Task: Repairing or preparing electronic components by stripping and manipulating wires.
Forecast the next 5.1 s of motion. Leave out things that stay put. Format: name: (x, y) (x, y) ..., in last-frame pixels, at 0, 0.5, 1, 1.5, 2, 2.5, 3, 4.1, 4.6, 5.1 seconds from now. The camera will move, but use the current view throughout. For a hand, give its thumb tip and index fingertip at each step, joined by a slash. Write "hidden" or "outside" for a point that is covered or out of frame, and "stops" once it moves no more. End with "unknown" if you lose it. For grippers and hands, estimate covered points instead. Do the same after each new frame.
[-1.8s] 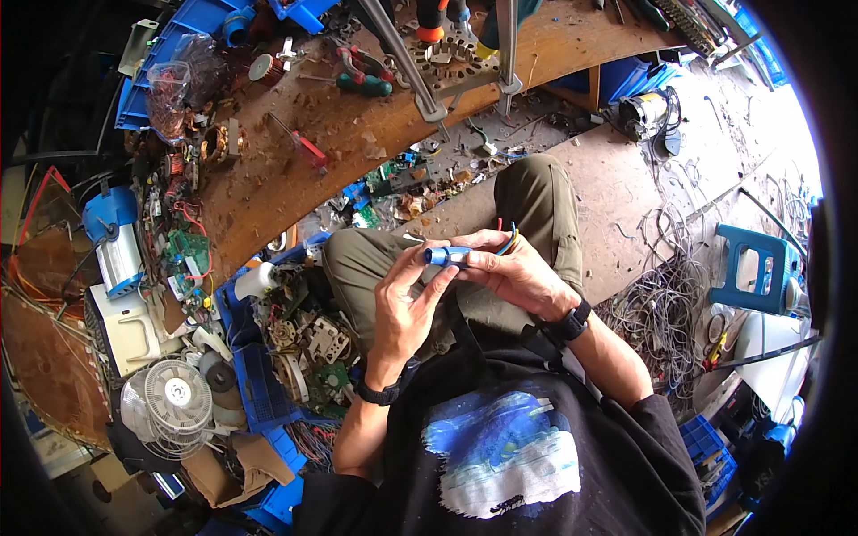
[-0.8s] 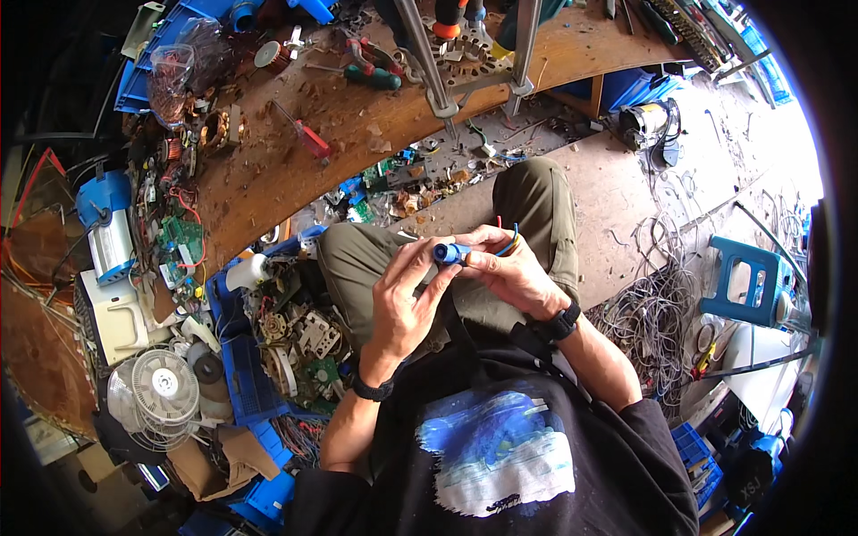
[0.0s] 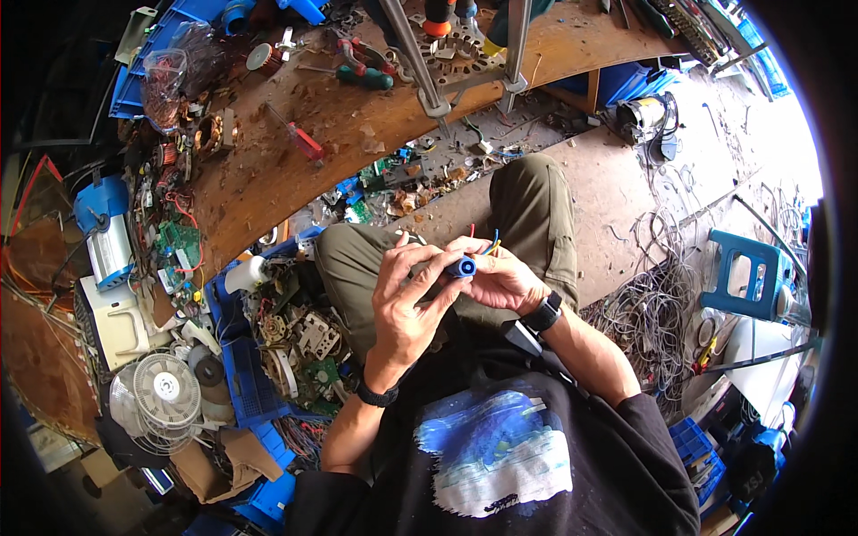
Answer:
blue plastic connector housing: (463, 268) (466, 252) (440, 265) (435, 262) (423, 265) (408, 275) (423, 263) (422, 262) (409, 264) (392, 262)
blue connector insert with colored wires: (488, 248) (482, 241) (476, 246) (473, 246) (460, 237) (440, 257) (457, 251) (459, 251) (445, 253) (433, 256)
left hand: (460, 279)/(458, 246) (466, 272)/(453, 241) (424, 253)/(421, 250) (420, 251)/(416, 258) (438, 278)/(430, 243) (428, 276)/(427, 259) (442, 271)/(435, 255) (441, 278)/(430, 248) (427, 286)/(415, 250) (404, 283)/(397, 246)
right hand: (479, 255)/(444, 246) (478, 242)/(444, 243) (457, 256)/(437, 280) (453, 253)/(440, 277) (456, 245)/(453, 251) (454, 257)/(440, 255) (483, 231)/(466, 241) (481, 237)/(462, 242) (469, 243)/(445, 237) (454, 269)/(435, 259)

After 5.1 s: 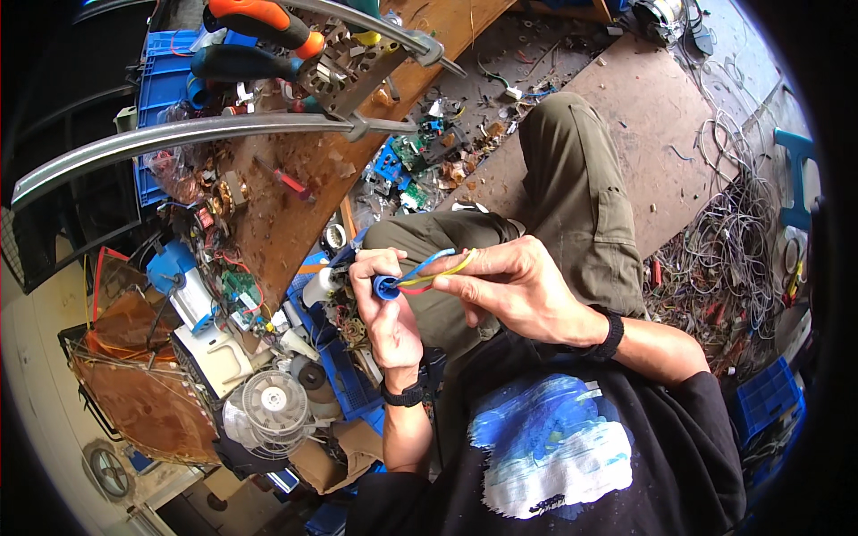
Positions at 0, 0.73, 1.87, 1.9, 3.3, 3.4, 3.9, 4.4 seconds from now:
blue plastic connector housing: (386, 287) (390, 286) hidden hidden (434, 384) (439, 390) (450, 314) (486, 272)
blue connector insert with colored wires: (425, 272) (431, 275) (501, 404) (502, 410) (457, 352) (459, 353) (468, 250) (506, 217)
left hand: (399, 307)/(392, 267) (401, 301)/(396, 264) (502, 407)/(482, 389) (502, 417)/(480, 399) (457, 393)/(439, 360) (461, 398)/(443, 364) (280, 304)/(351, 250) (295, 301)/(337, 239)
right hand: (444, 285)/(426, 276) (450, 302)/(433, 284) (488, 411)/(503, 416) (491, 428)/(506, 431) (479, 375)/(449, 369) (475, 388)/(446, 384) (494, 310)/(478, 296) (521, 266)/(521, 253)

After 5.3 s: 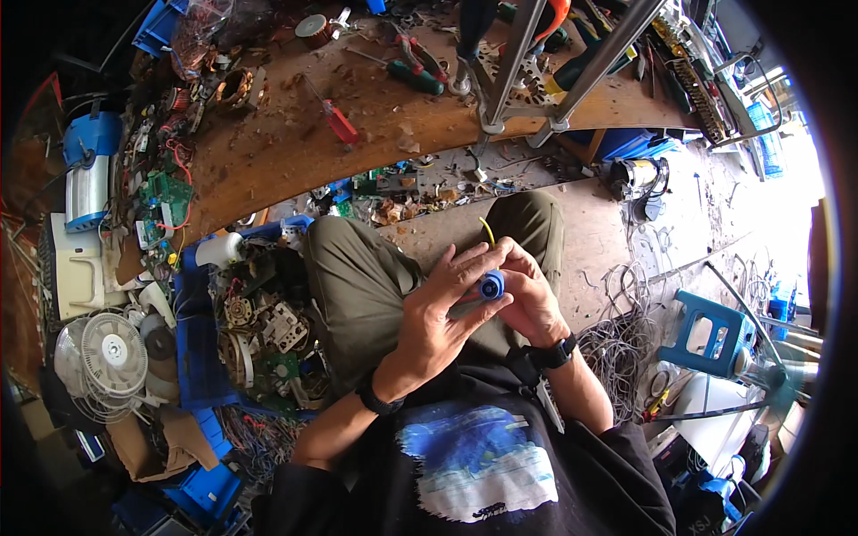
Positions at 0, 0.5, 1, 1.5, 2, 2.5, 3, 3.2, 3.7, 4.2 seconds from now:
blue plastic connector housing: (491, 285) (482, 283) (485, 285) (484, 271) (482, 268) (484, 265) (475, 261) (470, 252) (458, 249) (404, 216)
blue connector insert with colored wires: (488, 237) (485, 241) (465, 242) (460, 267) (455, 293) (448, 321) (484, 319) (474, 306) (441, 289) (470, 260)
left hand: (504, 303)/(498, 249) (487, 295)/(490, 249) (492, 296)/(487, 259) (493, 287)/(480, 251) (476, 286)/(472, 254) (469, 282)/(471, 259) (487, 280)/(481, 267) (488, 275)/(478, 257) (483, 258)/(470, 239) (374, 212)/(404, 214)
right hand: (505, 272)/(499, 260) (492, 271)/(480, 260) (485, 277)/(470, 268) (482, 281)/(467, 266) (495, 278)/(493, 260) (488, 280)/(479, 254) (482, 285)/(483, 231) (476, 282)/(468, 284) (453, 304)/(451, 294) (476, 288)/(463, 280)

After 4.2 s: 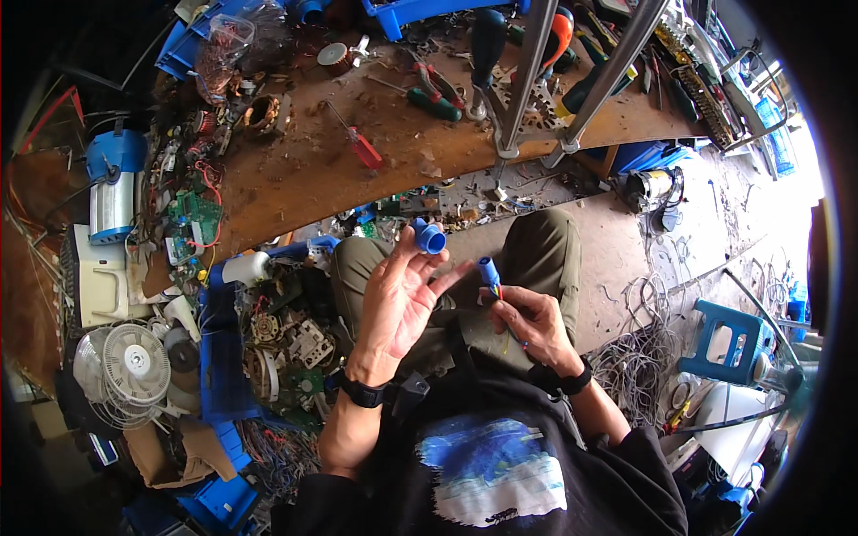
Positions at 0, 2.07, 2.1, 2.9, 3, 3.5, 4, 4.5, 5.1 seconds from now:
blue connector insert with colored wires: (491, 277) (492, 252) (499, 250) (504, 267) (499, 268) (477, 272) (411, 255) (345, 227) (371, 200)
red-handled screwdriver: (362, 147) (362, 147) (362, 147) (362, 147) (362, 147) (362, 147) (362, 147) (358, 146) (382, 181)
left hand: (400, 234)/(428, 235) (499, 262)/(496, 239) (503, 260)/(503, 239) (501, 287)/(501, 259) (494, 289)/(491, 262) (469, 288)/(473, 264) (414, 279)/(428, 274) (347, 245)/(366, 238) (369, 218)/(390, 219)
right hand: (496, 304)/(484, 297) (739, 199)/(736, 191) (742, 197)/(739, 189) (515, 240)/(509, 257) (513, 241)/(504, 258) (487, 237)/(484, 260) (420, 226)/(431, 242) (370, 155)/(379, 132) (411, 168)/(407, 136)

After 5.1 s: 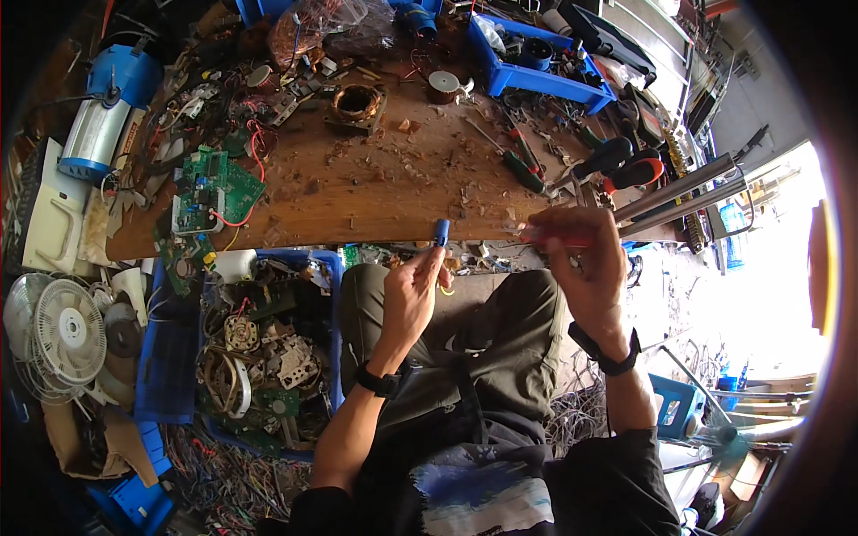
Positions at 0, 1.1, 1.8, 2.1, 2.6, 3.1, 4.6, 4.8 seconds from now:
red-handled screwdriver: (540, 237) (522, 242) (504, 253) (489, 238) (471, 227) (488, 219) (515, 220) (529, 237)
right hand: (554, 233)/(562, 209) (520, 245)/(533, 220) (497, 253)/(520, 243) (495, 241)/(506, 227) (481, 233)/(463, 197) (487, 227)/(491, 193) (508, 230)/(510, 200) (518, 245)/(522, 217)

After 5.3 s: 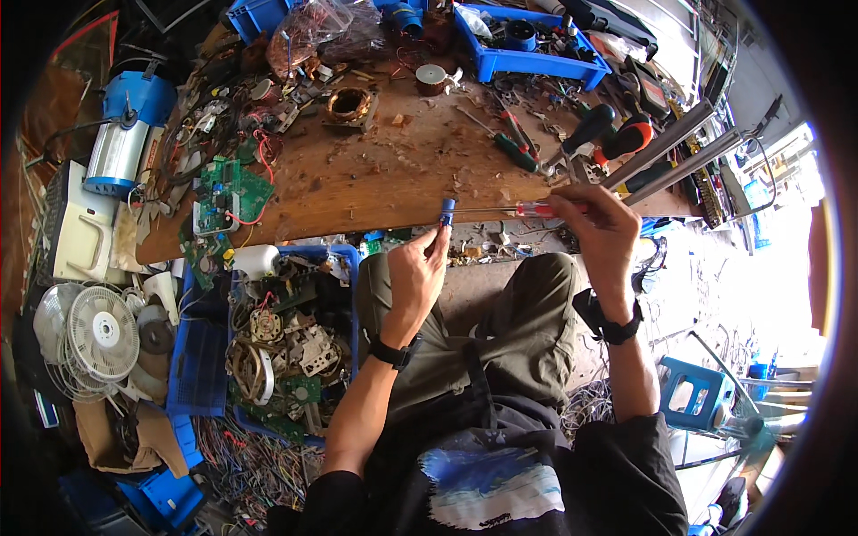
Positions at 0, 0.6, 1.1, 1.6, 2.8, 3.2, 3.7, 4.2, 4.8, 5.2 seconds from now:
red-handled screwdriver: (528, 210) (524, 245) (532, 247) (518, 241) (530, 231) stops
right hand: (558, 202)/(560, 193) (519, 251)/(516, 239) (525, 248)/(522, 238) (518, 244)/(510, 238) (518, 233)/(537, 210) (514, 233)/(539, 205) stops

